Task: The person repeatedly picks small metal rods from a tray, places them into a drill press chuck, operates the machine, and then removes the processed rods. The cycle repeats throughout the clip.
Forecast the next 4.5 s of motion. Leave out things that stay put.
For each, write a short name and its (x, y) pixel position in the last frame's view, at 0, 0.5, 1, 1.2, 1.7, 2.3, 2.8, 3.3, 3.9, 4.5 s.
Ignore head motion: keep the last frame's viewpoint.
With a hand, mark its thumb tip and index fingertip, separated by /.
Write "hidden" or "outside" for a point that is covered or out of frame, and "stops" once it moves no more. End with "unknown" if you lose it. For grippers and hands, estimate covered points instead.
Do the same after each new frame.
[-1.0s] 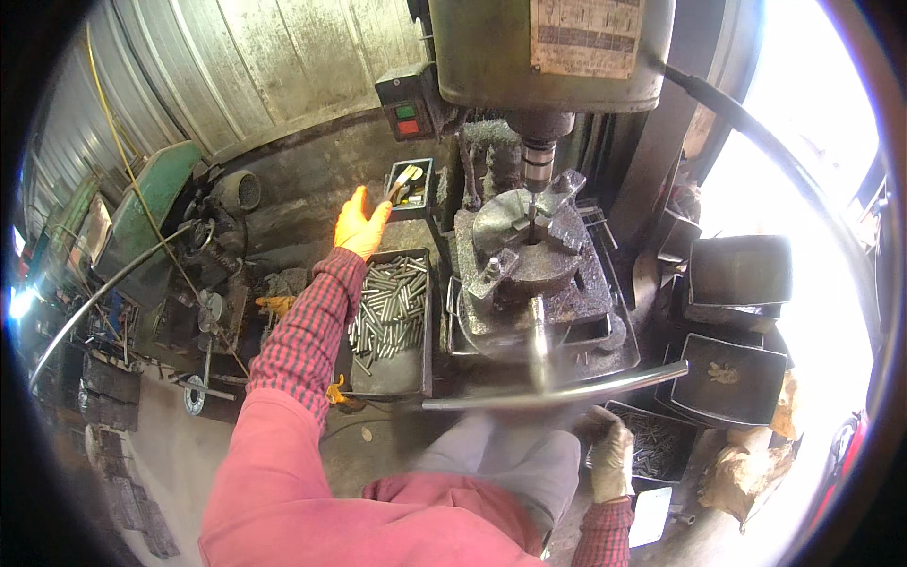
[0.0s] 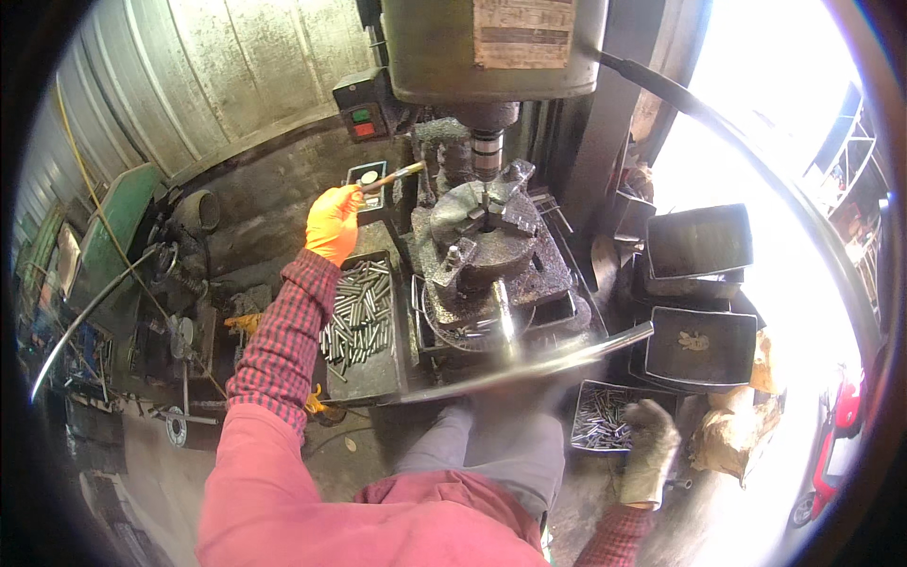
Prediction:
small wooden-handled brush: (387, 179) (353, 196) stops
long metal drill press feed lever: (779, 189) (776, 187) (766, 236) (754, 234) (735, 242) (722, 243) (720, 256) (716, 260) (708, 260) (729, 246)
left hand: (357, 196)/(356, 189) (349, 214)/(320, 195) (376, 407)/(371, 395) (376, 437)/(370, 428) (330, 480)/(328, 486) (339, 461)/(338, 465) (333, 474)/(331, 480) (336, 464)/(335, 470) (335, 468)/(335, 474) (340, 469)/(341, 475)

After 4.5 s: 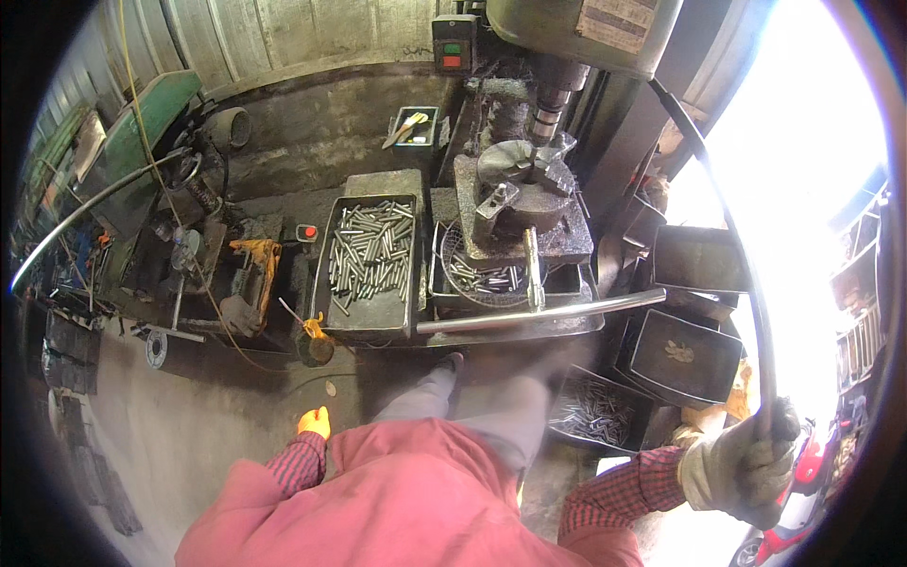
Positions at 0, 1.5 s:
long metal drill press feed lever: (737, 242) (758, 239)
right hand: (778, 487)/(763, 475) (811, 409)/(806, 423)

